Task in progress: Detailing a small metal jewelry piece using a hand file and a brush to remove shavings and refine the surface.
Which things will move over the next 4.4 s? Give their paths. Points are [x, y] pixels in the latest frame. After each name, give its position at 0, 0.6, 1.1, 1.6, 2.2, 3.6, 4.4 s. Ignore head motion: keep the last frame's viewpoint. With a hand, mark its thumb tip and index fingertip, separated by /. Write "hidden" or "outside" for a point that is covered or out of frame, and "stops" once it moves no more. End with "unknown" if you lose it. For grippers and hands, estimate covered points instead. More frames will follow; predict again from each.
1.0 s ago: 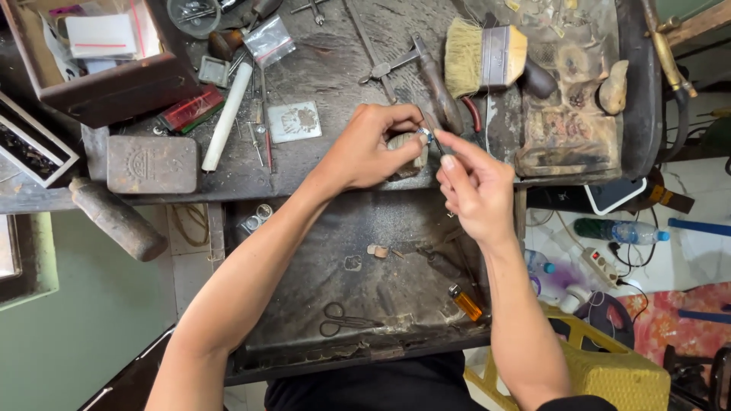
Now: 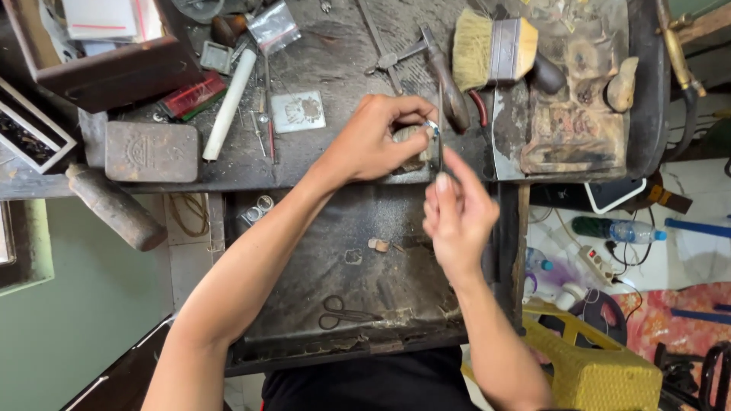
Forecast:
thin metal hand file: [441, 146] [434, 152] [438, 145] [439, 128] [444, 155] [443, 138] [443, 137]
right hand: [444, 181]/[445, 152] [430, 187]/[436, 157] [438, 177]/[443, 149] [447, 158]/[444, 132] [452, 178]/[448, 154] [465, 169]/[453, 150] [465, 164]/[452, 147]

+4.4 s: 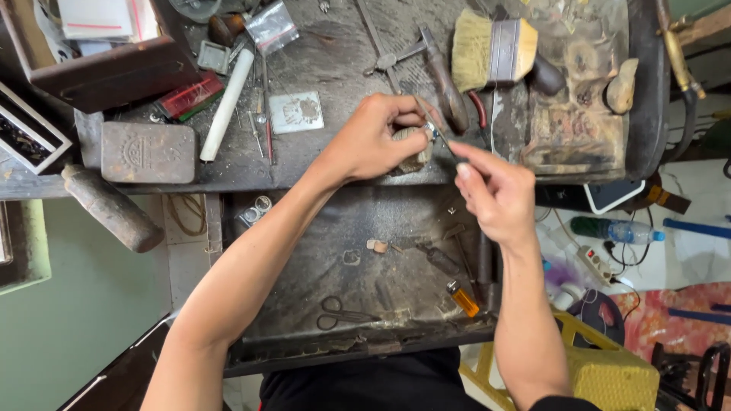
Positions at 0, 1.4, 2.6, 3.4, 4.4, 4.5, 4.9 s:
thin metal hand file: [443, 139] [433, 156] [431, 144] [436, 151] [439, 140] [442, 154] [446, 158]
right hand: [466, 166]/[452, 149] [428, 194]/[435, 166] [413, 182]/[437, 154] [433, 187]/[439, 155] [447, 160]/[441, 132] [449, 181]/[443, 154] [455, 182]/[447, 158]

